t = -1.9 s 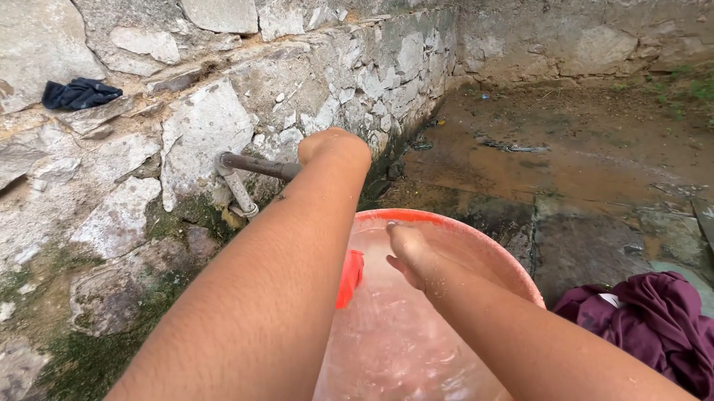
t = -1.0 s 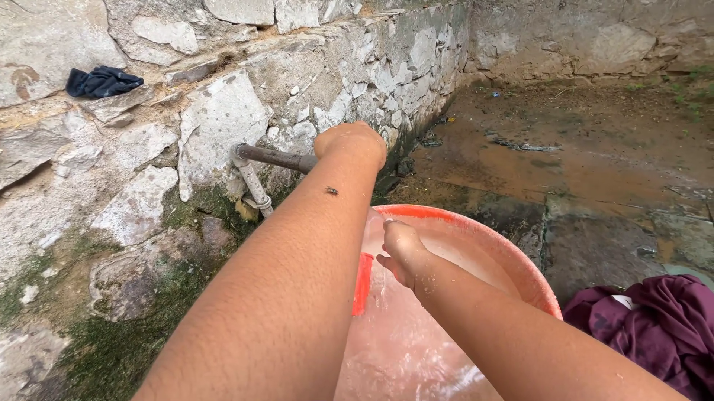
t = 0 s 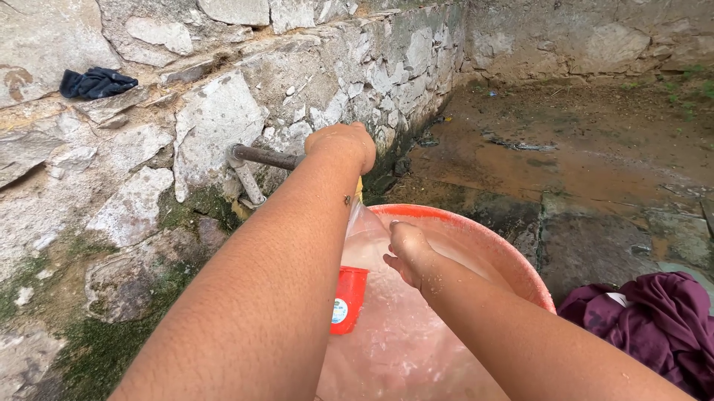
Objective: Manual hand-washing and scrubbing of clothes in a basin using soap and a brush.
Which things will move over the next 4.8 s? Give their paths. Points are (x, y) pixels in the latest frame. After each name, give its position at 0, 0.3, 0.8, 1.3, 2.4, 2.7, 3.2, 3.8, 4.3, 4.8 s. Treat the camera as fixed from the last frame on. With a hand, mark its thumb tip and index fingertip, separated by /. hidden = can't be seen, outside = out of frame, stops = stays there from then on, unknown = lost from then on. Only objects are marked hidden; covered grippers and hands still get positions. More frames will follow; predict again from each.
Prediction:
left hand: (352, 166)/(352, 133) (348, 160)/(355, 128) (344, 157)/(364, 136) (339, 159)/(355, 134) (573, 245)/(533, 208) (627, 321)/(589, 281) (658, 357)/(640, 323) outside outside outside/(705, 360)
right hand: (393, 224)/(397, 229) (393, 224)/(396, 229) (394, 224)/(399, 229) (398, 225)/(401, 230) outside outside outside outside outside outside

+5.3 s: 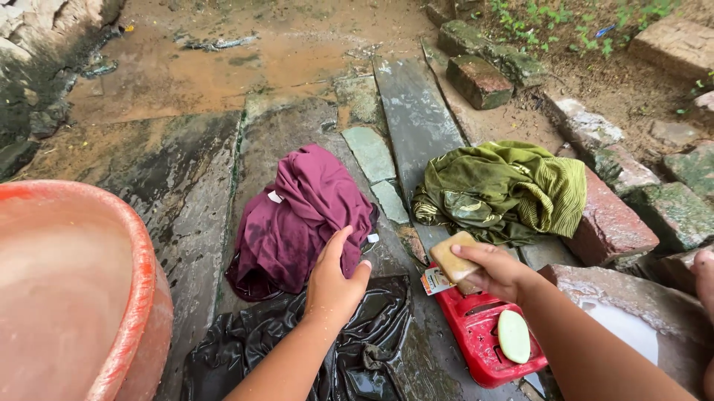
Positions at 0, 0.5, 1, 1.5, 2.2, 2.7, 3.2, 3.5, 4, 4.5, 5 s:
tan rectangular soap bar: (456, 256) (337, 398) outside outside (283, 343) outside outside outside (258, 394) hidden hidden
wet black shirt: (291, 359) (291, 359) (291, 359) (291, 359) outside (314, 400) outside outside outside outside outside
left hand: (365, 264)/(347, 227) (349, 357)/(345, 350) outside outside (299, 350)/(287, 329) outside outside outside (276, 397)/(260, 375) outside outside
right hand: (458, 249)/(452, 249) (344, 350)/(328, 361) outside outside (307, 385)/(317, 332) outside outside outside outside outside outside

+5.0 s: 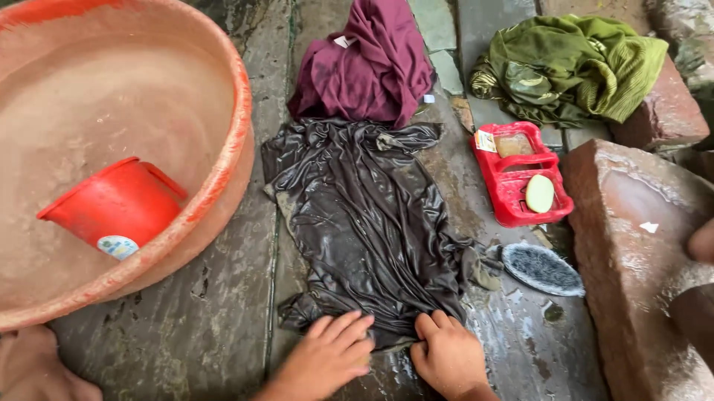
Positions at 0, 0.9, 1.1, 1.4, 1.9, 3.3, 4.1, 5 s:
tan rectangular soap bar: hidden hidden hidden (377, 270) (374, 272) (378, 345) (353, 366) (362, 328)
wet black shirt: (368, 228) (374, 222) (378, 224) (369, 220) (363, 234) (379, 260) (362, 267) (362, 266)
left hand: (366, 375)/(369, 346) (391, 240)/(387, 236) (398, 264)/(389, 254) (384, 266)/(390, 236) (357, 307)/(358, 254) (396, 365)/(383, 316) outside/(357, 346) (363, 267)/(359, 254)
right hand: (422, 342)/(425, 334) (386, 385)/(383, 365) (386, 374)/(385, 362) (380, 371)/(381, 361) (379, 380)/(380, 370) (408, 338)/(419, 328) (421, 345)/(406, 341) (424, 273)/(414, 265)

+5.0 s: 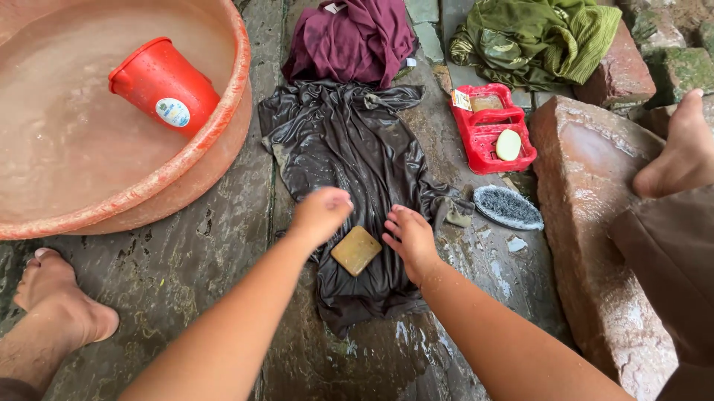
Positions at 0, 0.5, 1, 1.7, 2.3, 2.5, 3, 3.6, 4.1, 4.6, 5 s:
left hand: (350, 205)/(347, 197) (198, 90)/(235, 101) (27, 124)/(55, 126) (162, 72)/(173, 76) (418, 183)/(415, 197) (416, 163)/(423, 168) (363, 98)/(369, 103) (66, 143)/(83, 145) (127, 109)/(126, 109) (262, 37)/(248, 69) (376, 252)/(375, 227)
right hand: (401, 210)/(394, 208) (343, 94)/(321, 98) (206, 45)/(198, 60) (229, 37)/(220, 45) (407, 195)/(403, 199) (407, 181)/(397, 174) (376, 112)/(369, 114) (185, 83)/(175, 95) (187, 82)/(165, 72) (349, 20)/(351, 49) (391, 267)/(389, 261)

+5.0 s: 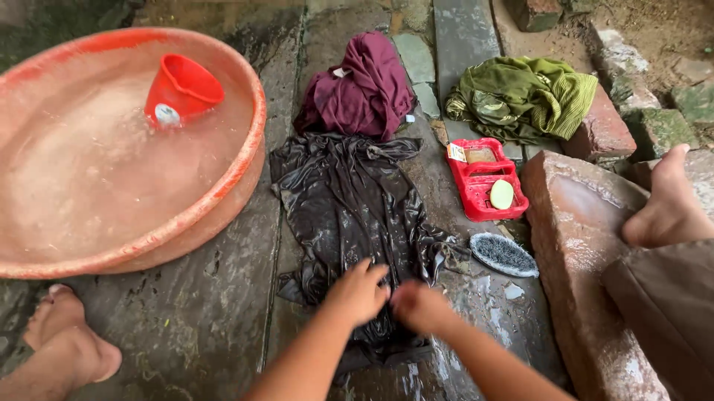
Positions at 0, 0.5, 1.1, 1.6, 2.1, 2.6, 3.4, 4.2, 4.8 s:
tan rectangular soap bar: hidden hidden hidden hidden hidden hidden (396, 246) (420, 244) hidden
wet black shirt: (357, 234) (371, 222) (382, 206) (401, 209) (396, 223) (398, 224) (407, 221) (430, 220) (436, 219)
left hand: (385, 291)/(384, 267) (366, 286)/(368, 266) (397, 256)/(391, 244) (412, 297)/(414, 275) (364, 336)/(365, 324) (349, 306)/(356, 289) (406, 255)/(400, 237) (428, 269)/(428, 246) (465, 295)/(464, 285)
right hand: (398, 306)/(396, 300) (401, 363)/(388, 351) (406, 374)/(395, 362) (410, 385)/(403, 373) (406, 385)/(400, 373) (404, 377)/(399, 365) (475, 288)/(468, 297) (401, 378)/(386, 363) outside/(338, 389)

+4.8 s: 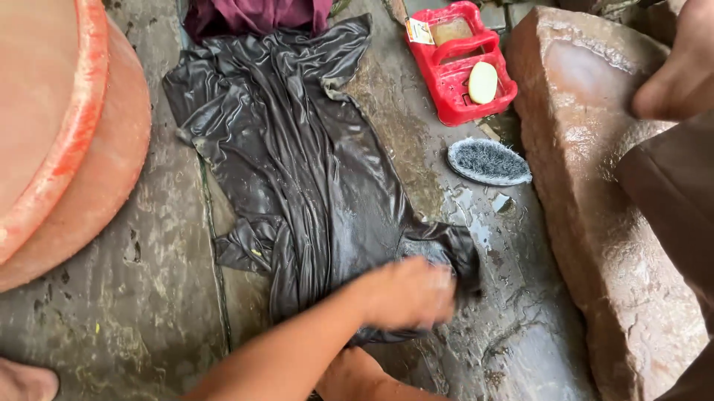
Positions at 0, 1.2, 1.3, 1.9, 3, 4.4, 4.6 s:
wet black shirt: (318, 184) (308, 167) (306, 174) (313, 180) (305, 186) (341, 262) (333, 266)
left hand: (427, 215)/(426, 202) (444, 237)/(433, 232) (454, 227)/(456, 199) (358, 295)/(365, 282) (298, 199)/(288, 182) (290, 292)/(295, 273) (268, 213)/(246, 197)
right hand: (316, 391)/(286, 354) (326, 363)/(311, 349) (326, 366)/(313, 358) (334, 371)/(304, 349) (345, 294)/(357, 257) (363, 399)/(386, 374) (339, 381)/(369, 358)

